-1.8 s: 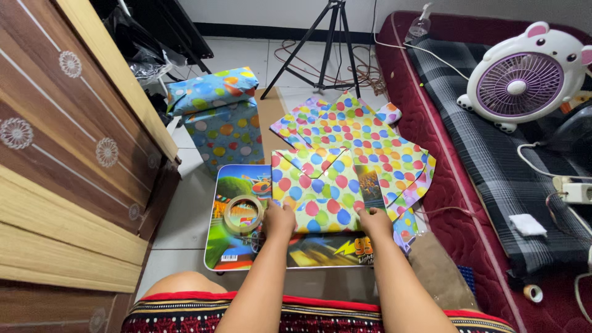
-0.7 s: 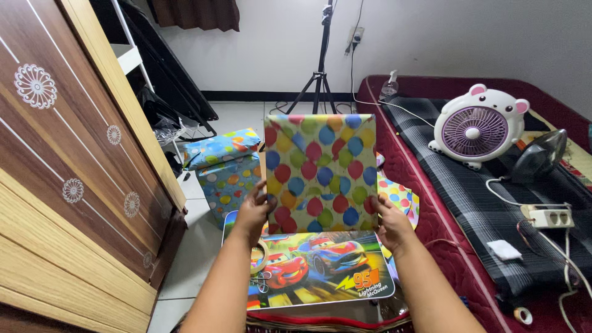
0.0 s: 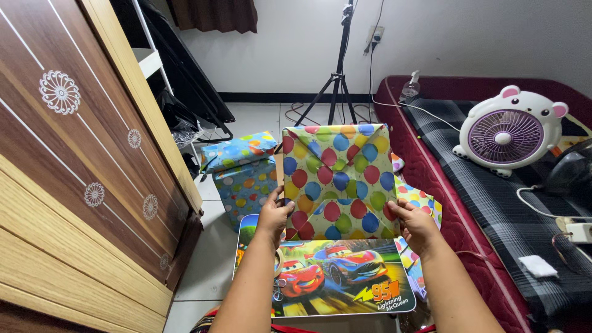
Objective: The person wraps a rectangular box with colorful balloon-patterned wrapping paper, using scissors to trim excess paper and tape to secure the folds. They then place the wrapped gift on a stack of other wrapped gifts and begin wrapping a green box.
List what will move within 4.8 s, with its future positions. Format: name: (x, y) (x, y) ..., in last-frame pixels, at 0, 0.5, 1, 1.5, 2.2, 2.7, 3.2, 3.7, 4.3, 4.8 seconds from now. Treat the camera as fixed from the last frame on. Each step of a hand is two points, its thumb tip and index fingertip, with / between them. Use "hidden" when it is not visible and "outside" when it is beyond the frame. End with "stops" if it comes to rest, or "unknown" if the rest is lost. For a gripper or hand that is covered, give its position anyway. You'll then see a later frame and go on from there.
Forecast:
flat gift in yellow-green balloon paper: (339, 181) (340, 179) (319, 191) (321, 179) (336, 193) (348, 183) (354, 199) (350, 192) (346, 191) (345, 217)
left hand: (293, 204)/(287, 187) (326, 194)/(316, 192) (307, 202)/(301, 194) (275, 185)/(276, 174) (281, 186)/(287, 177) (277, 183)/(290, 180) (292, 204)/(304, 174) (291, 205)/(295, 171) (310, 212)/(305, 171) (293, 206)/(291, 202)
right hand: (394, 205)/(390, 202) (366, 212)/(376, 203) (350, 223)/(356, 213) (407, 188)/(388, 189) (395, 199)/(388, 192) (400, 206)/(395, 191) (409, 196)/(428, 164) (407, 193)/(404, 172) (399, 199)/(389, 198) (390, 211)/(378, 213)

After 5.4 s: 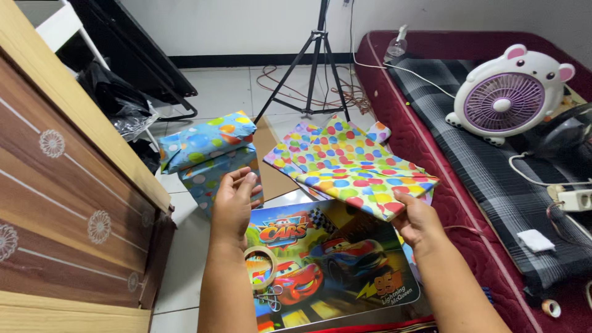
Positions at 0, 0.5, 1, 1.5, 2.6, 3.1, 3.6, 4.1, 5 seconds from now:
flat gift in yellow-green balloon paper: (368, 189) (341, 176) (321, 174) (308, 165) (294, 142) (231, 143) (228, 161) (250, 149) (250, 149)
small gift in blue balloon paper: (207, 141) (207, 141) (207, 141) (207, 141) (176, 124) (173, 111) (211, 141) (209, 140) hidden
left hand: (252, 175)/(250, 169) (250, 179)/(249, 175) (224, 183)/(223, 180) (171, 169)/(184, 176) (174, 145)/(166, 148) (166, 137)/(163, 135) (193, 160)/(184, 160) (219, 146)/(199, 131) (525, 322)/(525, 303)
right hand: (399, 192)/(394, 191) (380, 186)/(370, 177) (360, 183)/(356, 170) (352, 181)/(348, 169) (329, 168)/(324, 156) (228, 169)/(238, 157) (230, 179)/(236, 175) (327, 184)/(335, 173) (494, 308)/(489, 300)

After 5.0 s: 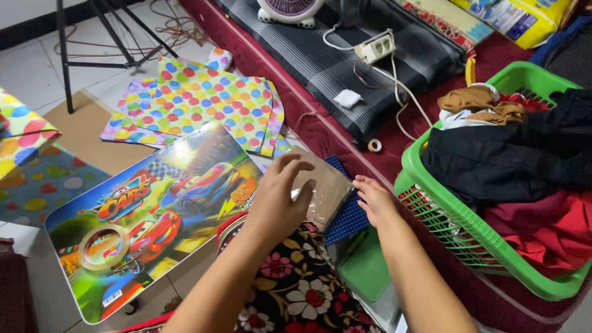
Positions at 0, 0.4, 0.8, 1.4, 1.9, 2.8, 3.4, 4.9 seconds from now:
green plastic box: (365, 266) (365, 266) (365, 266) (371, 272) (379, 270) (145, 148) (167, 183) (170, 193)
left hand: (311, 185)/(309, 168) (319, 193)/(315, 178) (323, 194)/(318, 180) (320, 190)/(315, 176) (324, 190)/(317, 177) (106, 175)/(115, 171) (116, 163)/(123, 162) (186, 188)/(171, 171)
right hand: (357, 184)/(357, 179) (345, 221)/(349, 216) (371, 225)/(368, 204) (368, 261)/(375, 262) (373, 254)/(380, 239) (193, 110)/(209, 106) (188, 160)/(202, 173) (263, 160)/(265, 155)

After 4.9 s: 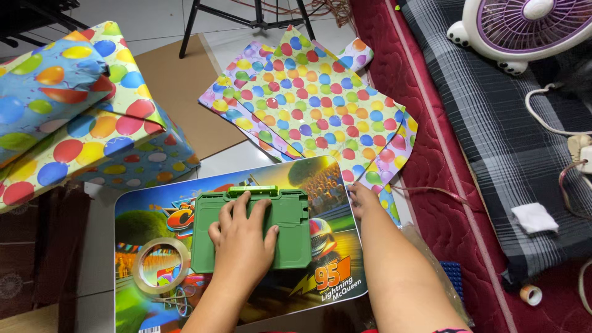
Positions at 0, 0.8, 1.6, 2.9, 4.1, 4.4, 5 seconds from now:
yellow-green balloon wrapping paper sheet: (319, 106) (311, 102) (293, 85) outside (263, 294) (258, 289) (293, 261)
left hand: (274, 231)/(266, 199) (274, 231)/(266, 199) (273, 235)/(266, 198) (245, 247)/(242, 238) (217, 226)/(194, 215) (212, 222)/(202, 226) (193, 260)/(184, 246)
right hand: (348, 185)/(352, 178) (346, 171)/(341, 173) (362, 126)/(360, 121) (278, 322)/(273, 293) (331, 232)/(342, 184) (331, 225)/(361, 176) (374, 189)/(396, 158)

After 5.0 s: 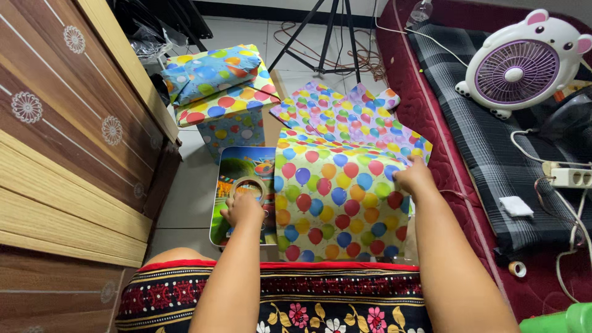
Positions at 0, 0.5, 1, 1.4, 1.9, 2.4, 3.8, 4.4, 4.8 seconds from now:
yellow-green balloon wrapping paper sheet: (340, 199) (347, 201) (358, 193) (304, 192) (299, 192) (299, 193) (328, 178) (294, 176) (289, 184)
roll of clear tape: (249, 191) (233, 185) stops
left hand: (258, 208)/(251, 199) (244, 199)/(237, 191) (312, 173)/(298, 163) (365, 175)/(345, 154) (352, 175)/(344, 159) (348, 166)/(346, 156) (247, 102)/(244, 111) (190, 110)/(190, 123) (197, 113)/(193, 123)
right hand: (394, 176)/(410, 157) (399, 170)/(409, 145) (413, 147)/(415, 138) (372, 159)/(370, 150) (359, 157)/(361, 153) (368, 152)/(361, 151) (403, 154)/(397, 149) (345, 202)/(351, 170) (330, 183)/(338, 160)

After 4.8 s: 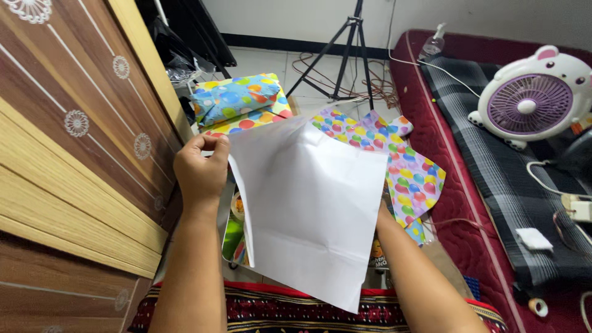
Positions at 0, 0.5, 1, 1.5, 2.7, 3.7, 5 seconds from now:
green plastic box: hidden hidden hidden (545, 192) (327, 198) (316, 199) (312, 199)
yellow-green balloon wrapping paper sheet: (305, 203) (313, 201) (361, 181) (326, 181) (314, 220) (314, 218) (309, 217)
left hand: (224, 136)/(220, 144) (228, 136)/(226, 144) (254, 142)/(253, 153) (245, 155)/(243, 159) (240, 164)/(236, 171) (239, 181)/(233, 177) (223, 178)/(221, 176)
right hand: (342, 203)/(350, 181) (355, 205)/(364, 185) (444, 200)/(431, 199) (561, 218)/(533, 210) (330, 210)/(363, 198) (333, 210)/(345, 204) (344, 205)/(338, 196)

